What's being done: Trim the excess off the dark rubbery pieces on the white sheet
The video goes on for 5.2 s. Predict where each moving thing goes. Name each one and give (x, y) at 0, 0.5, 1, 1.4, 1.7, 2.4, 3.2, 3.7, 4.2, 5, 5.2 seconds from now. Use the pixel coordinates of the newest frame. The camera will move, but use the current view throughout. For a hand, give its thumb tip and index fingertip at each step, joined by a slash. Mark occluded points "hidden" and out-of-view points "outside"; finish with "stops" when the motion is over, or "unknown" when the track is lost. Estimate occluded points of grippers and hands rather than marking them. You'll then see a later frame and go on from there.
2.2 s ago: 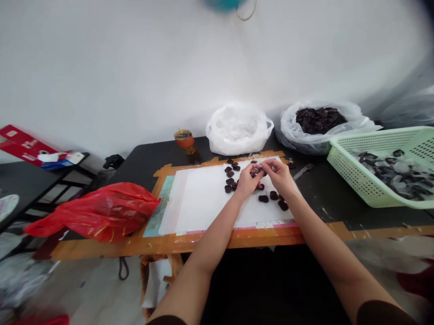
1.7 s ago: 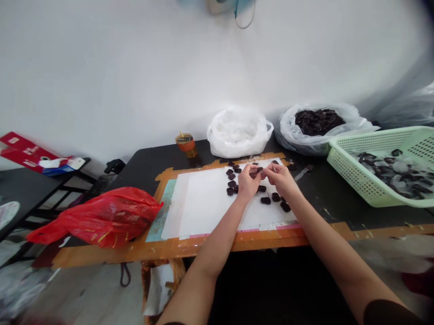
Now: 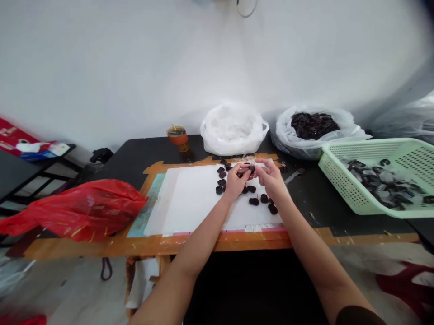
handful of dark rubbery pieces: (240, 174) (241, 174) (241, 174) (243, 175) (242, 176) (241, 174) (209, 166) (210, 162) (212, 158) (234, 175) (234, 174)
left hand: (253, 170)/(250, 169) (254, 170)/(251, 168) (254, 171)/(253, 169) (255, 172)/(254, 170) (254, 172)/(253, 170) (253, 170)/(252, 170) (221, 159)/(216, 144) unknown
right hand: (258, 167)/(256, 165) (257, 166)/(255, 170) (257, 173)/(262, 174) (256, 172)/(262, 174) (255, 172)/(260, 174) (256, 169)/(260, 172) (258, 169)/(258, 167) (259, 170)/(260, 169) (259, 168)/(257, 167) (255, 168)/(254, 172) (255, 168)/(255, 173)

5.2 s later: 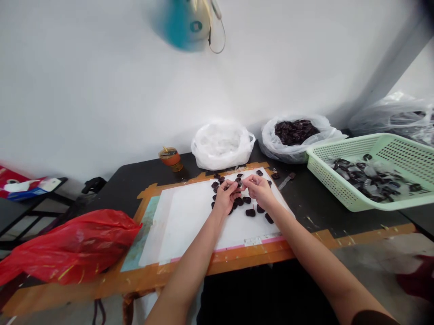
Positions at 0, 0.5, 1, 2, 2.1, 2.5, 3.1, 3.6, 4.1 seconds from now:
left hand: (238, 184)/(234, 187) (242, 186)/(239, 188) (241, 186)/(239, 187) (241, 188)/(239, 188) (239, 185)/(240, 188) (238, 184)/(238, 185) (237, 183)/(236, 187) (231, 182)/(229, 185) (234, 184)/(229, 180)
right hand: (245, 180)/(247, 185) (244, 180)/(246, 184) (243, 182)/(246, 185) (243, 183)/(243, 180) (243, 182)/(241, 179) (241, 184)/(240, 182) (239, 190)/(239, 185) (237, 193)/(239, 189) (331, 159)/(306, 154)

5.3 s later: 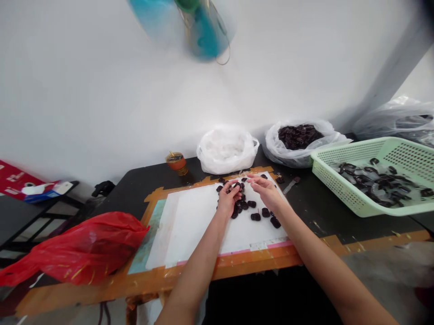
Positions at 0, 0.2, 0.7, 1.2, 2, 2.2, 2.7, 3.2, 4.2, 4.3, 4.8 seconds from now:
left hand: (241, 187)/(238, 181) (242, 188)/(238, 181) (241, 187)/(237, 182) (243, 189)/(242, 182) (244, 187)/(245, 187) (245, 188)/(245, 184) (247, 190)/(247, 185) (248, 192)/(247, 186) (238, 188)/(238, 190) stops
right hand: (252, 185)/(251, 183) (257, 183)/(253, 185) (249, 188)/(246, 185) (248, 187)/(248, 192) (250, 185)/(252, 193) (251, 185)/(254, 192) (252, 185)/(254, 192) (252, 180)/(255, 194) (244, 193)/(243, 186) (243, 194)/(242, 184) (244, 192)/(240, 187)

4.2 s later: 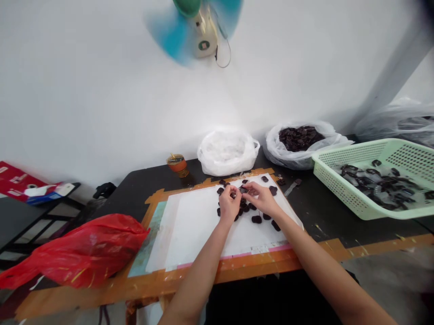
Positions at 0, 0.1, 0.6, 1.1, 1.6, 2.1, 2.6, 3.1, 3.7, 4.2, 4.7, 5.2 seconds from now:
left hand: (239, 191)/(239, 192) (239, 191)/(240, 192) (241, 191)/(240, 193) (237, 188)/(236, 191) (237, 188)/(237, 190) (248, 192)/(246, 190) stops
right hand: (245, 195)/(244, 188) (244, 197)/(243, 186) (245, 194)/(241, 189) (245, 194)/(240, 186) (246, 193)/(241, 189) (249, 187)/(248, 186) (250, 186)/(251, 191) (247, 189)/(248, 194) (247, 188)/(250, 191) (247, 188)/(248, 191) (247, 190)/(245, 191) (248, 190)/(252, 194)

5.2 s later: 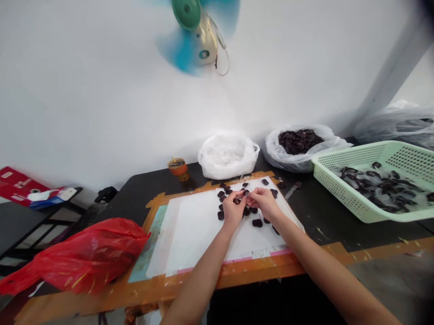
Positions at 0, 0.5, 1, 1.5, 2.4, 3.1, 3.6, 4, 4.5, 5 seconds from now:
right hand: (248, 194)/(252, 197) (249, 191)/(248, 189) (247, 193)/(245, 190) (249, 192)/(247, 189) (249, 195)/(247, 190) (248, 193)/(247, 194) (247, 194)/(251, 198) (248, 196)/(252, 198) (248, 193)/(249, 194) (248, 193)/(248, 194)

